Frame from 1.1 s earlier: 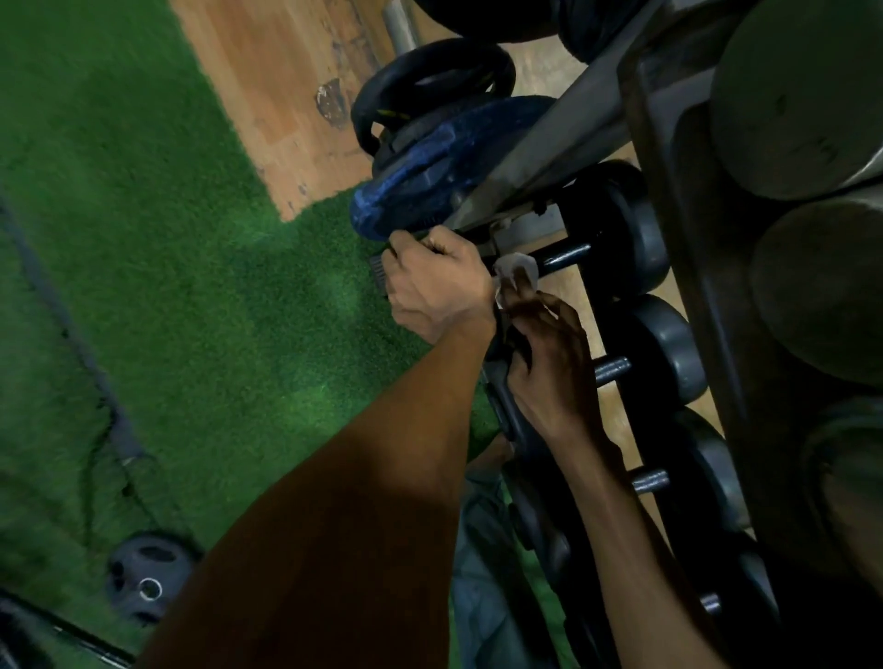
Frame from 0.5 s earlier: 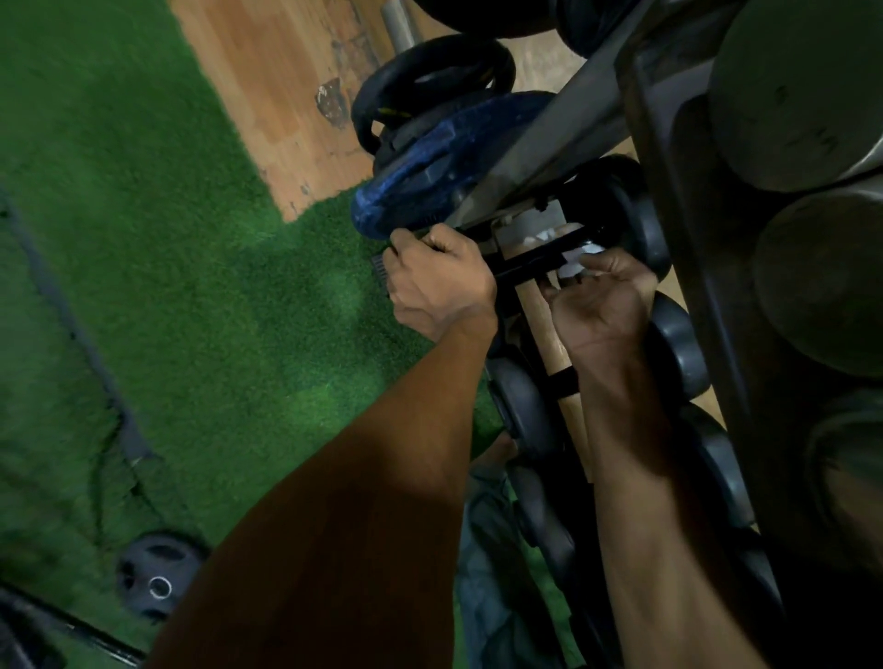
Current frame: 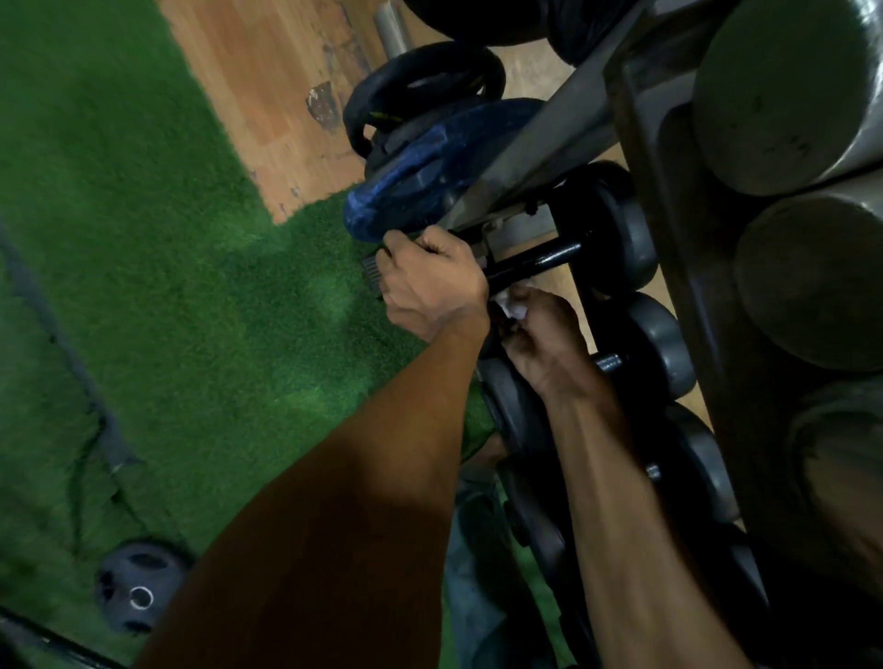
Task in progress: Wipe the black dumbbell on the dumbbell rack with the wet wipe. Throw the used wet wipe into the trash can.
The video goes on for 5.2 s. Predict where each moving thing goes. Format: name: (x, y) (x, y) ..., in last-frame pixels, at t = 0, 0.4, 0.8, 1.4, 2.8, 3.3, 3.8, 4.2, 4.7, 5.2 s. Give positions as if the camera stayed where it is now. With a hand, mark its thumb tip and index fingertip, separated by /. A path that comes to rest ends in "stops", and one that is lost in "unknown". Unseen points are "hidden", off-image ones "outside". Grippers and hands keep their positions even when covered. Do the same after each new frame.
white wet wipe: (512, 305) (510, 285) (509, 265) (206, 102) hidden hidden hidden hidden hidden hidden
left hand: (419, 239)/(410, 250) (420, 236)/(403, 242) (406, 250)/(400, 268) outside unknown
right hand: (502, 306)/(502, 299) (485, 298)/(497, 295) (519, 263)/(521, 261) (199, 66)/(249, 80) unknown

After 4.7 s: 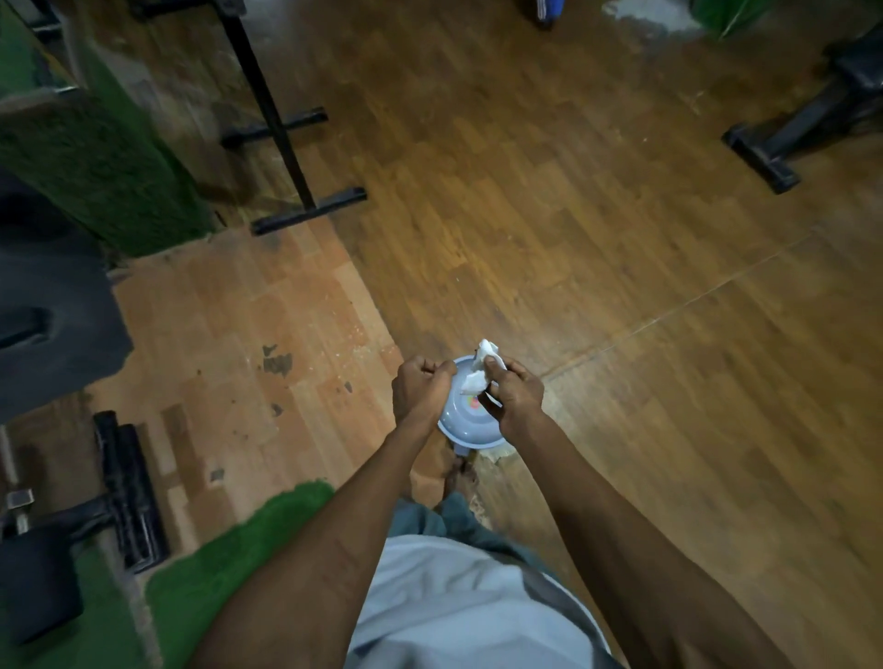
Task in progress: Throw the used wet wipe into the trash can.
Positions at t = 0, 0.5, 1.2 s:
white wet wipe: (480, 368) (494, 377) (502, 374)
left hand: (452, 365)/(443, 380) (454, 360)/(436, 369) (462, 348)/(445, 364)
right hand: (485, 362)/(490, 362) (499, 364)/(503, 368) (498, 375)/(501, 384)

